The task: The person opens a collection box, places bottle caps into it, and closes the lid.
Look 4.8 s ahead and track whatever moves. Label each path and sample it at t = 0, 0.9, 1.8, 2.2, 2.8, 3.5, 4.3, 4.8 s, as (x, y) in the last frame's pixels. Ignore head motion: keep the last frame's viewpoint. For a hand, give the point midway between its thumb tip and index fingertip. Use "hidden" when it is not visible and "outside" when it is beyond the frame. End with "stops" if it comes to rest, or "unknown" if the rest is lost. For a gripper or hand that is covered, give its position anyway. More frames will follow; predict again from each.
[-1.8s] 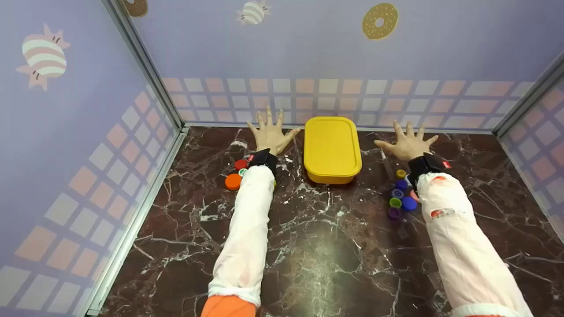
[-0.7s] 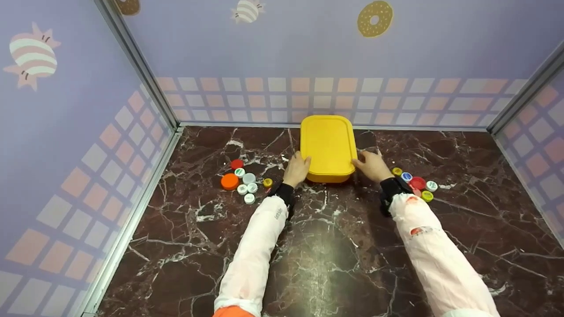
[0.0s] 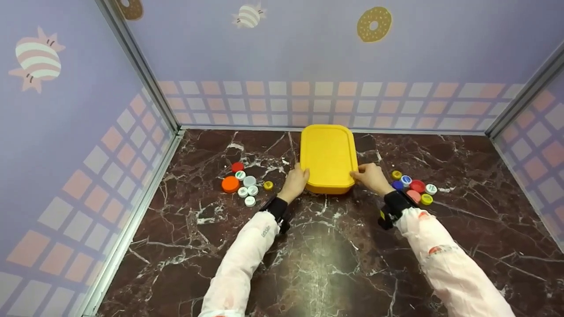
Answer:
yellow plastic box: (329, 167) (329, 175) (326, 180) (327, 182) (333, 184) (334, 193) stops
yellow box lid: (329, 155) (329, 164) (326, 173) (327, 174) (333, 176) (334, 188) stops
left hand: (302, 165) (299, 159) (297, 174) (285, 152) (289, 171) (290, 186) stops
right hand: (349, 170) (347, 182) (360, 170) (352, 190) (366, 180) (367, 184) (369, 186) (369, 178)

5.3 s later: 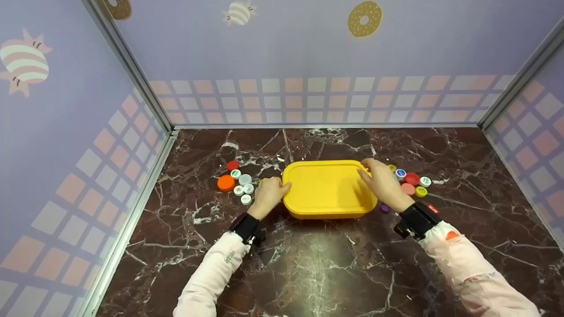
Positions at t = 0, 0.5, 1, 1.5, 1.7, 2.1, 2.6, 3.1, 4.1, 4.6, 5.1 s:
yellow box lid: (330, 187) (329, 183) (330, 182) (331, 181) (331, 180) (337, 153) (385, 152) (423, 136) (456, 159) (451, 164) (447, 166)
left hand: (282, 184) (282, 176) (282, 175) (284, 172) (280, 165) (280, 166) (281, 170) (278, 174) (277, 178) stops
right hand: (356, 165) (324, 180) (290, 199) (291, 194) (296, 187) (325, 158) (393, 119) (456, 134) (474, 176) (464, 189) (456, 191)

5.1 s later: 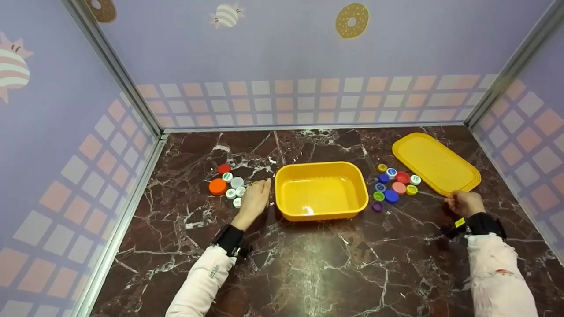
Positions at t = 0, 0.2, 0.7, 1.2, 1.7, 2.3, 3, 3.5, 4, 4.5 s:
white bottle cap with blue logo: (391, 172) (391, 172) (391, 172) (391, 172) (390, 171) (389, 172) (376, 158) (330, 165) (333, 176) hidden
right hand: (445, 189) (441, 180) (401, 169) (388, 167) (389, 170) (386, 171) (370, 155) (325, 164) (329, 175) (341, 176)

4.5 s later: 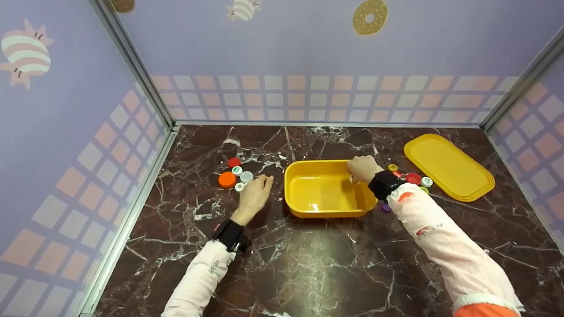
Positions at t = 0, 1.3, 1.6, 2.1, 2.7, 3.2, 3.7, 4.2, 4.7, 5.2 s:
golden yellow bottle cap: hidden hidden hidden hidden (267, 179) (268, 180) (268, 180) (276, 168) (298, 164) hidden
left hand: (268, 178) (266, 171) (266, 170) (266, 169) (263, 173) (265, 174) (265, 174) (273, 164) (294, 160) (301, 171)
right hand: (351, 174) (349, 158) (356, 153) (369, 155) (387, 161) (391, 164) (393, 168) (395, 170) (399, 172) (406, 175)

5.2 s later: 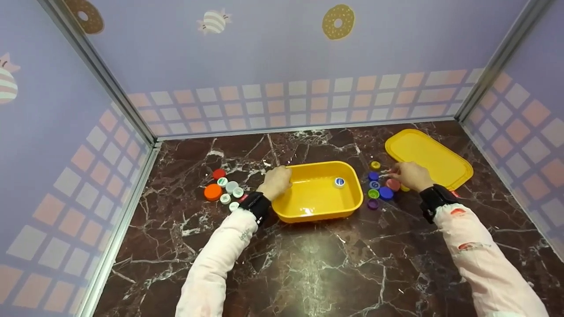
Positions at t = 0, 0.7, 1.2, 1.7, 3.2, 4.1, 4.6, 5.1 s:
lemon yellow bottle cap: (405, 188) (405, 188) (405, 188) (405, 188) hidden (345, 170) (341, 176) (341, 192)
left hand: (286, 178) (285, 178) (285, 178) (285, 177) (251, 171) (242, 179) stops
right hand: (388, 172) (388, 172) (391, 172) (399, 180) (395, 176) (340, 173) (336, 180) (335, 180)

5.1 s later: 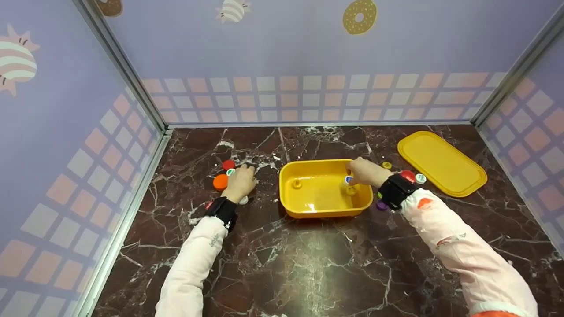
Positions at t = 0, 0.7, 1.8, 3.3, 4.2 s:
left hand: (251, 174) (247, 177) (249, 179) (283, 163) (294, 185)
right hand: (345, 178) (344, 174) (368, 174) (397, 181) (396, 182)

